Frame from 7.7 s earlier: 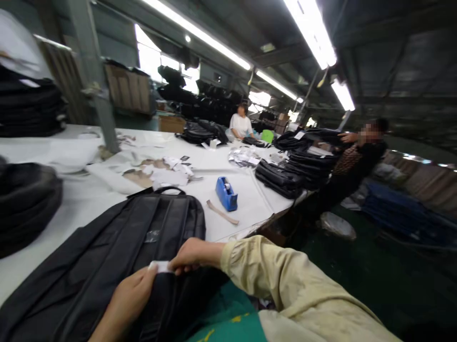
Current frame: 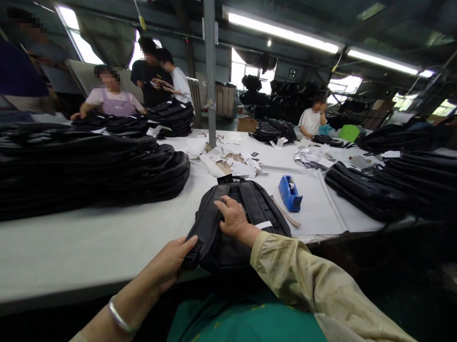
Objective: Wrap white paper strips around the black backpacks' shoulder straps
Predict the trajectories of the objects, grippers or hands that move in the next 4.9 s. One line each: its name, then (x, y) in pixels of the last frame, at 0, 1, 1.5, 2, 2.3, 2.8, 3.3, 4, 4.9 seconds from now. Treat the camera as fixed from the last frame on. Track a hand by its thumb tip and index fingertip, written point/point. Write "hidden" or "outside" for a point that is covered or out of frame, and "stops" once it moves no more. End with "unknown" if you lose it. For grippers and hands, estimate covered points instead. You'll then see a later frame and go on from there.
white paper strip: (286, 215) (279, 199) (273, 197) (280, 197) (236, 232) (224, 232) (226, 234) (209, 227) (209, 231)
right hand: (220, 220)/(217, 204) (279, 199)/(275, 197) (272, 200)/(271, 198) (265, 182)/(264, 181) (236, 234)/(230, 233) (214, 236)/(213, 226) (232, 234)/(231, 237) (215, 222)/(214, 220) (201, 225)/(200, 228)

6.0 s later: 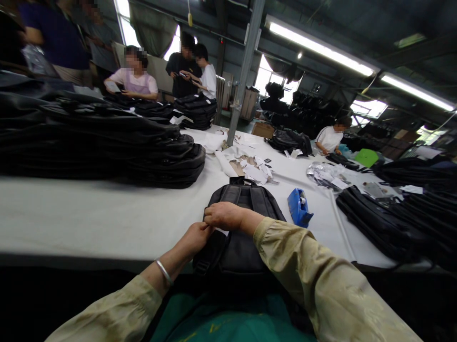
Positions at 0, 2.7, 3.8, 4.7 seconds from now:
right hand: (210, 224)/(211, 226) (301, 218)/(298, 219) (220, 228)/(226, 236) (225, 224)/(229, 235)

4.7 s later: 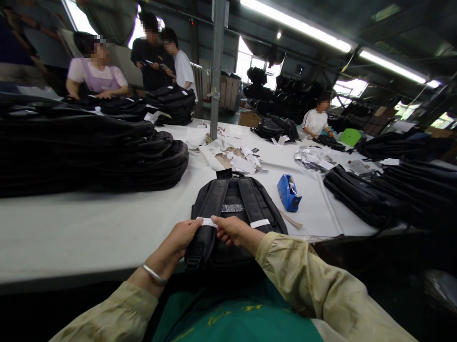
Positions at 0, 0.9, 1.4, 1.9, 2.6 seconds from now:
black backpack: (234, 220) (235, 218) (238, 220) (239, 216) (233, 208)
white paper strip: (208, 222) (208, 220) (239, 225) stops
left hand: (204, 220)/(205, 227) (205, 246)/(202, 250) (197, 261)/(195, 268) (211, 235)/(209, 239) (201, 237)/(196, 231)

